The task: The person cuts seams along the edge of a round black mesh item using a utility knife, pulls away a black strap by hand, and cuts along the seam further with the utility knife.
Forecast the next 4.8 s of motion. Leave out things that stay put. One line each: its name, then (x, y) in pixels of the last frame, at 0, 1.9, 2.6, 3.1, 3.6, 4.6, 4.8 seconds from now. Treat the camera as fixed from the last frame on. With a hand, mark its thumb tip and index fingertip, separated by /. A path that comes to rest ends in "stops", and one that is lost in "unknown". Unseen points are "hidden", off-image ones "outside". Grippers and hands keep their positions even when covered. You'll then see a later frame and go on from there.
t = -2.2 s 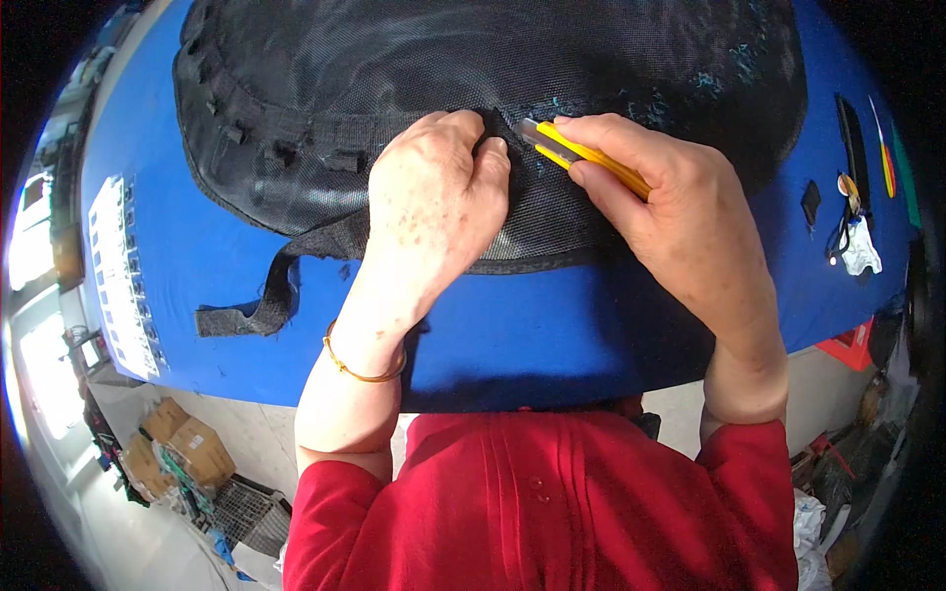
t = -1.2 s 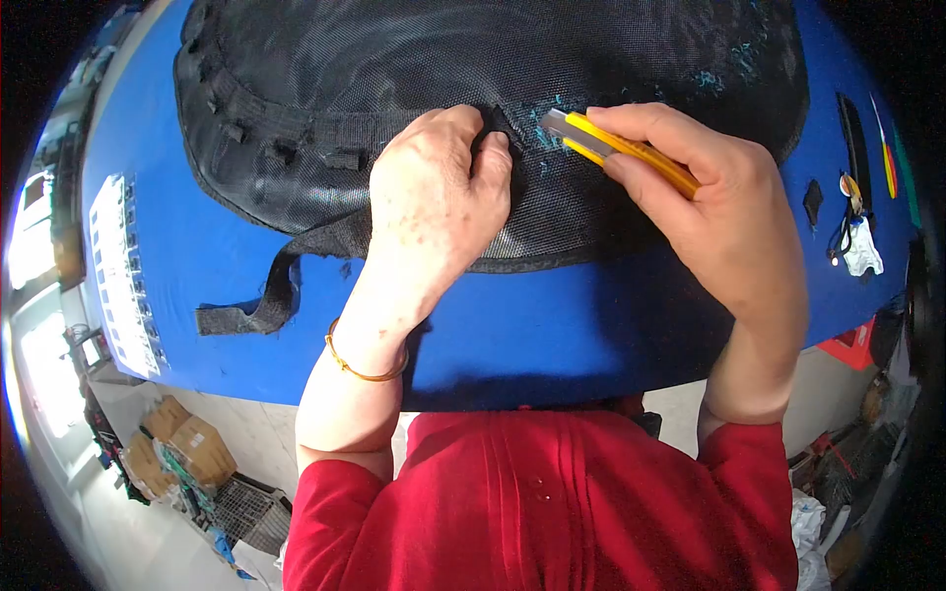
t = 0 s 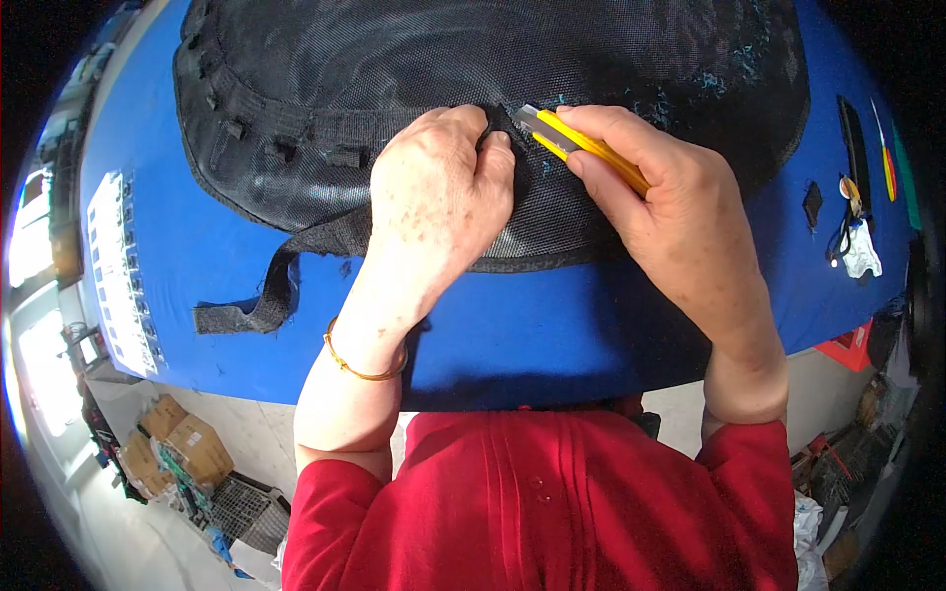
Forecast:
yellow utility knife: (582, 145) (587, 148) (594, 158) (584, 147) (607, 156) (585, 149) (588, 157)
right hand: (590, 159)/(575, 119) (591, 163)/(577, 120) (600, 172)/(584, 129) (589, 161)/(577, 119) (608, 172)/(592, 128) (594, 164)/(580, 124) (597, 171)/(583, 131)

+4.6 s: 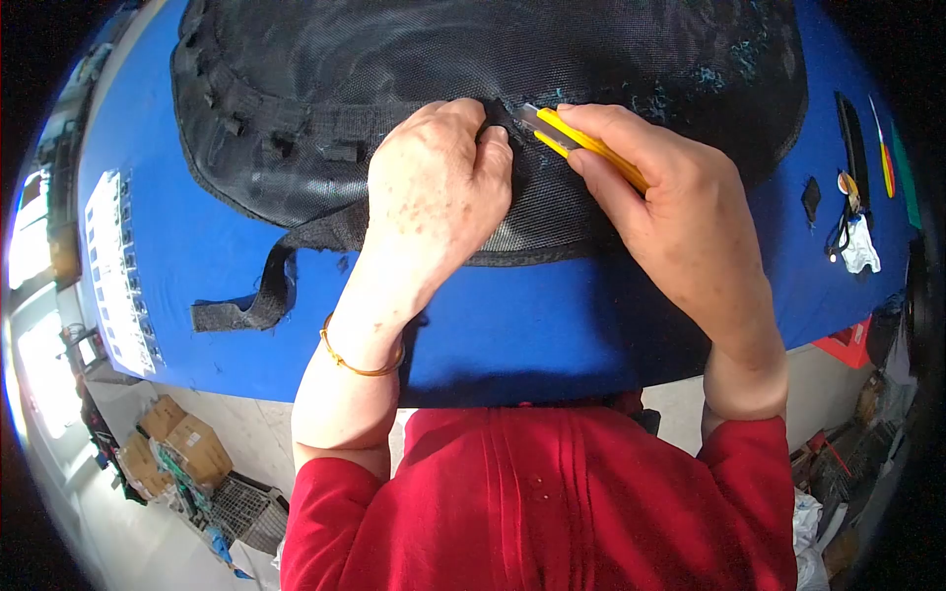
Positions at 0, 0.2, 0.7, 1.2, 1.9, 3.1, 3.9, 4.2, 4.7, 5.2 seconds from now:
yellow utility knife: (584, 142) (587, 149) (596, 160) (602, 163) (588, 151) (603, 164) (595, 152) (599, 155) (627, 124) (610, 76)
left hand: (496, 131)/(476, 141) (498, 131)/(476, 143) (493, 128)/(474, 134) (497, 130)/(471, 137) (495, 132)/(471, 139) (497, 133)/(476, 132) (501, 130)/(473, 116) (496, 133)/(475, 134) (494, 132)/(468, 130) (490, 133)/(465, 140)
right hand: (593, 157)/(579, 117) (596, 164)/(582, 123) (607, 176)/(594, 135) (613, 175)/(598, 132) (597, 165)/(583, 125) (611, 175)/(593, 135) (605, 167)/(591, 125) (605, 170)/(590, 130) (625, 138)/(620, 104) (607, 83)/(630, 78)

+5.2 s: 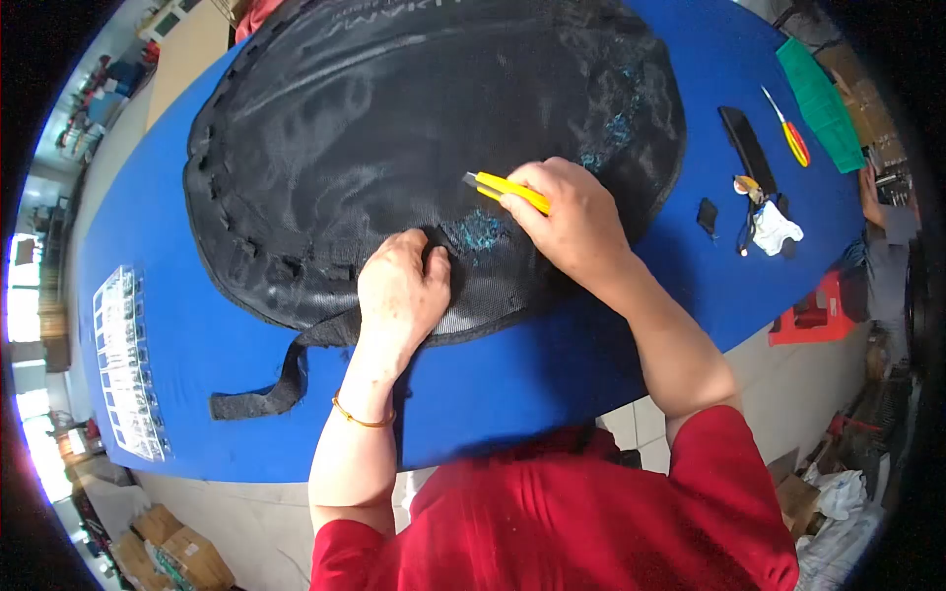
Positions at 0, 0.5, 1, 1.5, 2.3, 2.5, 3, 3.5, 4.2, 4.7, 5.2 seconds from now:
yellow utility knife: (510, 191) (567, 139) (595, 182) stops
black webbing strap: (338, 329) (337, 329) (339, 324) (339, 331) (331, 336) (332, 337) (327, 337) (380, 345) (415, 326) stops
left hand: (438, 250)/(422, 258) (440, 247)/(427, 248) (450, 236)/(433, 247) (443, 239)/(427, 253) (438, 243)/(421, 255) (438, 244)/(421, 257) (441, 243)/(416, 260) (416, 270)/(415, 245) (372, 204)/(372, 241) (373, 205)/(374, 237) (371, 210)/(382, 251)
right hand: (508, 197)/(523, 188) (572, 135)/(573, 122) (421, 161)/(435, 133) (424, 161)/(430, 122) (438, 152)/(445, 129) (436, 152)/(444, 136) (433, 155)/(444, 142) (437, 153)/(448, 134) (425, 161)/(448, 128) (424, 162)/(446, 128) (415, 162)/(447, 123)

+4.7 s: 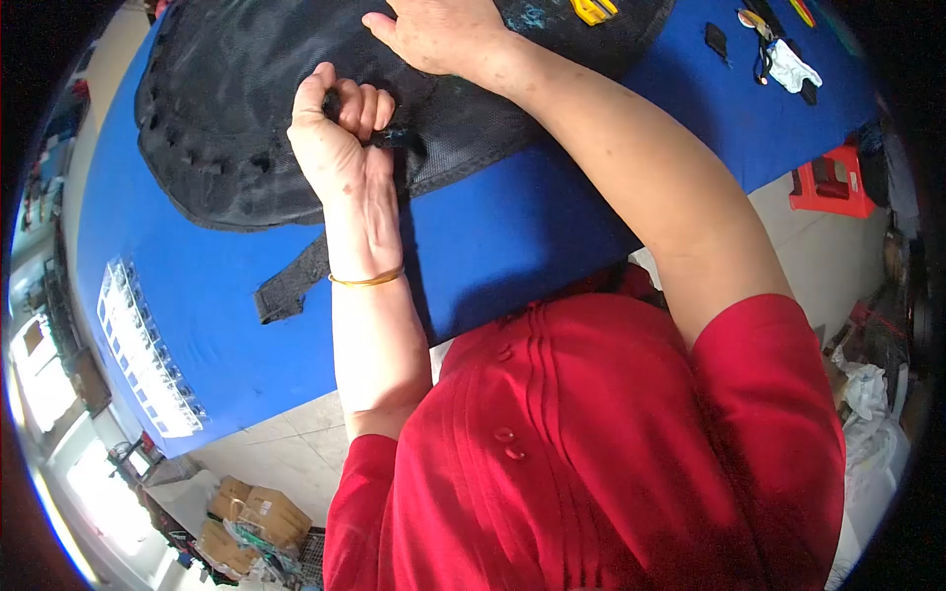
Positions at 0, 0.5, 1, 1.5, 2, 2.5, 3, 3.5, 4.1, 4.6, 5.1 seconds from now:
black webbing strap: (399, 177) (396, 171) (400, 180) (399, 178) (375, 180) (277, 199) (290, 188) (276, 191) (296, 223) (301, 189) (323, 176)
left hand: (321, 63)/(330, 93) (315, 62)/(339, 100) (321, 70)/(335, 107) (323, 79)/(329, 117) (317, 79)/(338, 86) (247, 238)/(243, 256) (405, 73)/(375, 69) (373, 99)/(354, 121) (221, 331)/(215, 338) (220, 272)/(204, 248) (676, 380)/(749, 320)

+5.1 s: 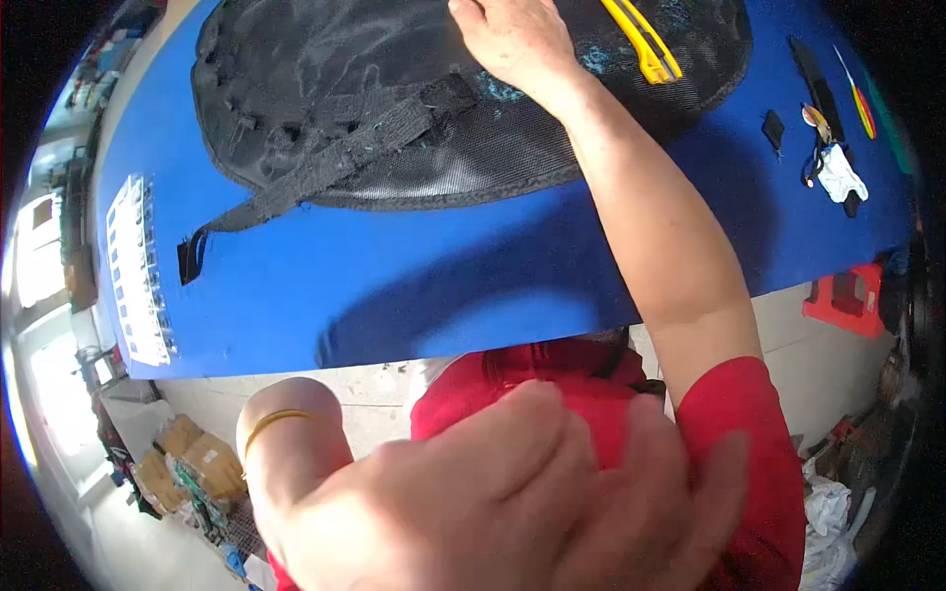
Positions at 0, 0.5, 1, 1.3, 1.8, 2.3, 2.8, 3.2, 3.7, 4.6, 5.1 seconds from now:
yellow utility knife: (643, 38) (643, 38) (643, 38) (643, 38) (643, 38) (632, 22) (621, 5) (510, 17) (536, 76) (512, 80) (509, 87)
black webbing strap: (321, 171) (321, 171) (312, 174) (296, 182) (257, 220) (264, 226) (269, 222) (281, 194) (305, 160) stops
left hand: (618, 479)/(715, 441) (490, 95)/(463, 90) (457, 97)/(424, 109) (453, 99)/(427, 112) (457, 94)/(432, 105) (456, 93)/(434, 99) (453, 96)/(430, 98) (450, 99)/(426, 110) (455, 97)/(426, 116) (449, 101)/(428, 119) (450, 103)/(431, 118)
right hand: outside outside outside (456, 12)/outside (459, 19)/outside outside (626, 22)/(647, 12) (524, 17)/(521, 6) (547, 91)/(526, 58) (535, 103)/(510, 64) (533, 106)/(509, 70)

